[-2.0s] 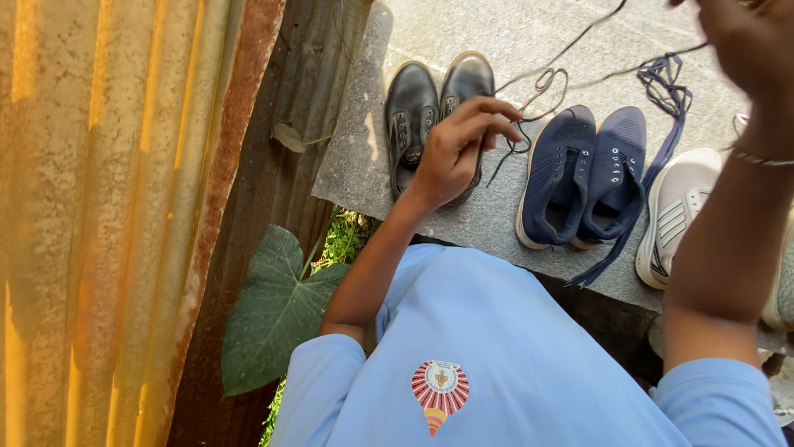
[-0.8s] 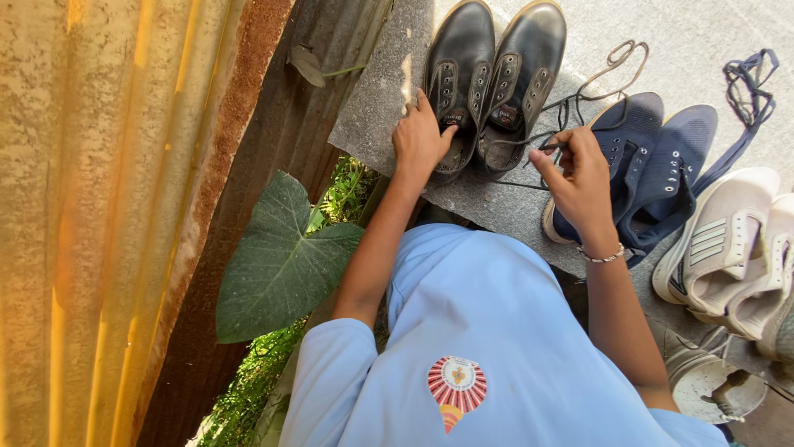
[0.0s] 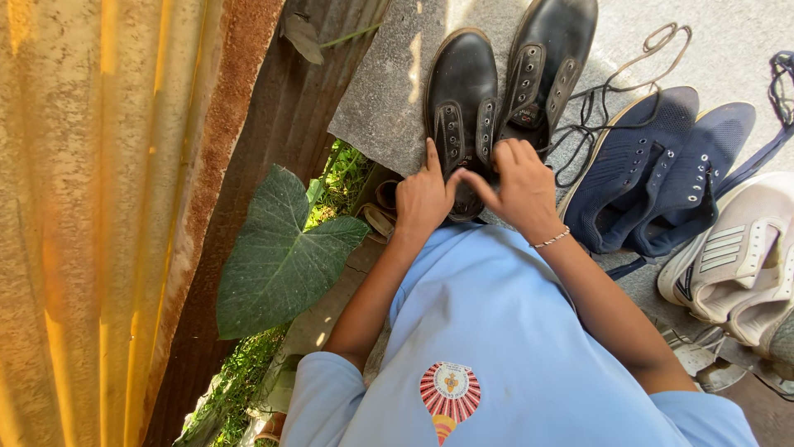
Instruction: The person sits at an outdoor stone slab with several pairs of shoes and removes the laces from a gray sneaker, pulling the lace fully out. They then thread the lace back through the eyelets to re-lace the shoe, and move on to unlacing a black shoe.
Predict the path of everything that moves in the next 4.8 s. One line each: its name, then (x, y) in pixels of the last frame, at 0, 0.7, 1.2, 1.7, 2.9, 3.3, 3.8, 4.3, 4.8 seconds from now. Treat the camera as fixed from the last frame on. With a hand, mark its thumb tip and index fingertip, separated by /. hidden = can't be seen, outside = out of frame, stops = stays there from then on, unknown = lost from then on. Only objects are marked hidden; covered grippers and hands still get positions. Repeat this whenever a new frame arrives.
black shoelace: (561, 134) (514, 169) (509, 167) (512, 167) (527, 122) (502, 136) (519, 148) (501, 138) (515, 140)
left hand: (458, 171)/(426, 138) (434, 114)/(434, 95) (439, 114)/(436, 102) (436, 109)/(433, 94) (448, 157)/(444, 99) (446, 157)/(443, 100) (445, 154)/(443, 102) (444, 151)/(441, 101) (455, 141)/(448, 86)
right hand: (477, 168)/(500, 164) (475, 107)/(476, 98) (447, 96)/(451, 93) (440, 108)/(443, 99) (455, 120)/(457, 120) (456, 216)/(467, 212) (456, 153)/(459, 150) (456, 183)/(463, 178) (482, 230)/(494, 222)

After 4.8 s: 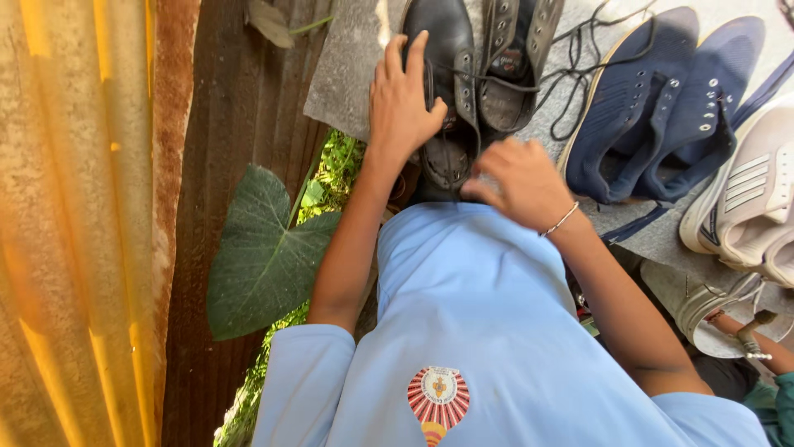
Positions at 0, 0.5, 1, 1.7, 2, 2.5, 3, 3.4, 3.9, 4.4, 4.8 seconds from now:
black leather shoe: (447, 87) (448, 80) (448, 80) (448, 80) (448, 80) (449, 69) (447, 74) (448, 74) (450, 72) (444, 78) (443, 79)
black shoelace: (502, 82) (564, 74) (535, 42) outside (466, 1) outside outside outside (455, 2) (452, 9) (449, 18)
left hand: (438, 94)/(423, 30) (550, 109)/(545, 78) (474, 4)/(485, 1) (360, 42)/(363, 43) (414, 31)/(394, 15) (467, 51)/(456, 54) (462, 56)/(455, 60) (463, 55)/(456, 60) (458, 69)/(458, 50) (455, 90)/(451, 87) (473, 158)/(459, 158)
right hand: (476, 186)/(487, 176) (579, 80)/(576, 77) (567, 89)/(563, 100) outside outside (492, 31)/(501, 27) (500, 22)/(501, 16) (491, 35)/(497, 20) (479, 41)/(486, 17) (461, 94)/(479, 48) (473, 75)/(486, 74)

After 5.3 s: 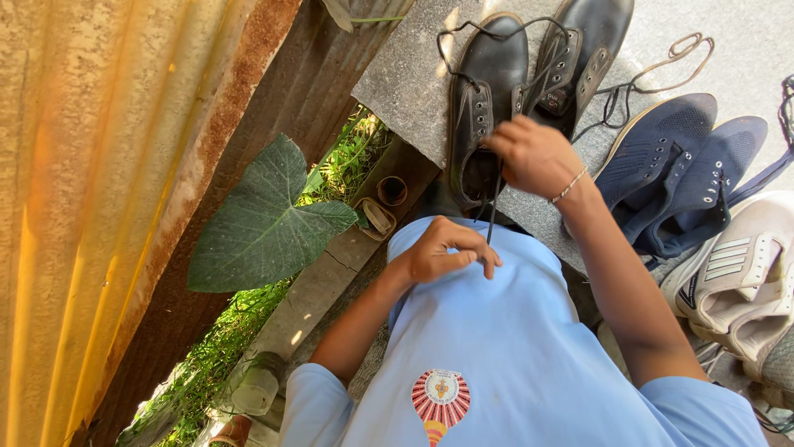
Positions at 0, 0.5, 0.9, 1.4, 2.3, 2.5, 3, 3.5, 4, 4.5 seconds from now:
black shoelace: (527, 87) (518, 152) (504, 178) (512, 75) (510, 63) (510, 69) (492, 176) (485, 201) (481, 209) (489, 252)
left hand: (474, 260)/(482, 268) (531, 109)/(510, 115) (531, 104)/(505, 124) (515, 161)/(502, 163) (489, 146)/(472, 127) (487, 135)/(476, 113) (483, 123)/(473, 110) (488, 168)/(459, 153) (454, 237)/(472, 246) (458, 290)/(476, 275)
right hand: (502, 158)/(492, 144) (488, 240)/(489, 228) (473, 311)/(468, 302) (502, 118)/(540, 123) (483, 164)/(497, 160) (490, 163)/(491, 164) (494, 272)/(507, 268) (484, 259)/(491, 257) (500, 258)/(486, 269) (506, 299)/(496, 308)

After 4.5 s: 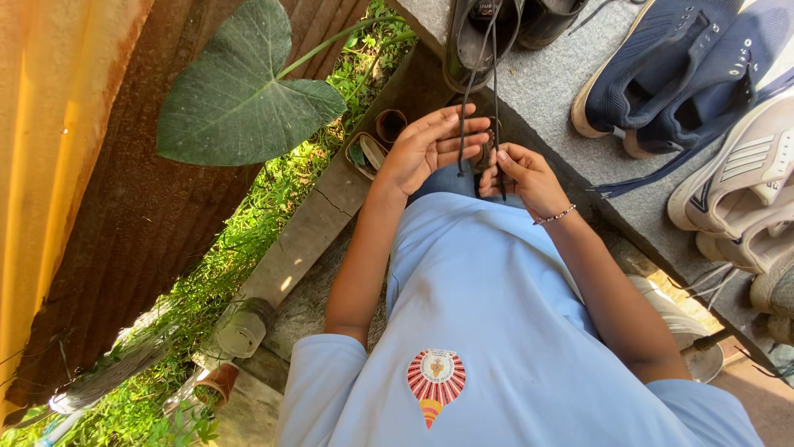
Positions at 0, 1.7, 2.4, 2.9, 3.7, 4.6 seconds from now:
black leather shoe: (481, 25) hidden (471, 53) stops
black shoelace: (484, 81) (471, 114) (483, 112) (446, 118) (442, 130) (472, 107)
right hand: (501, 151)/(490, 163) (458, 200)/(451, 211) (465, 179)/(457, 184) (475, 169)/(464, 167) (519, 44)/(525, 50) (498, 35)/(517, 45)

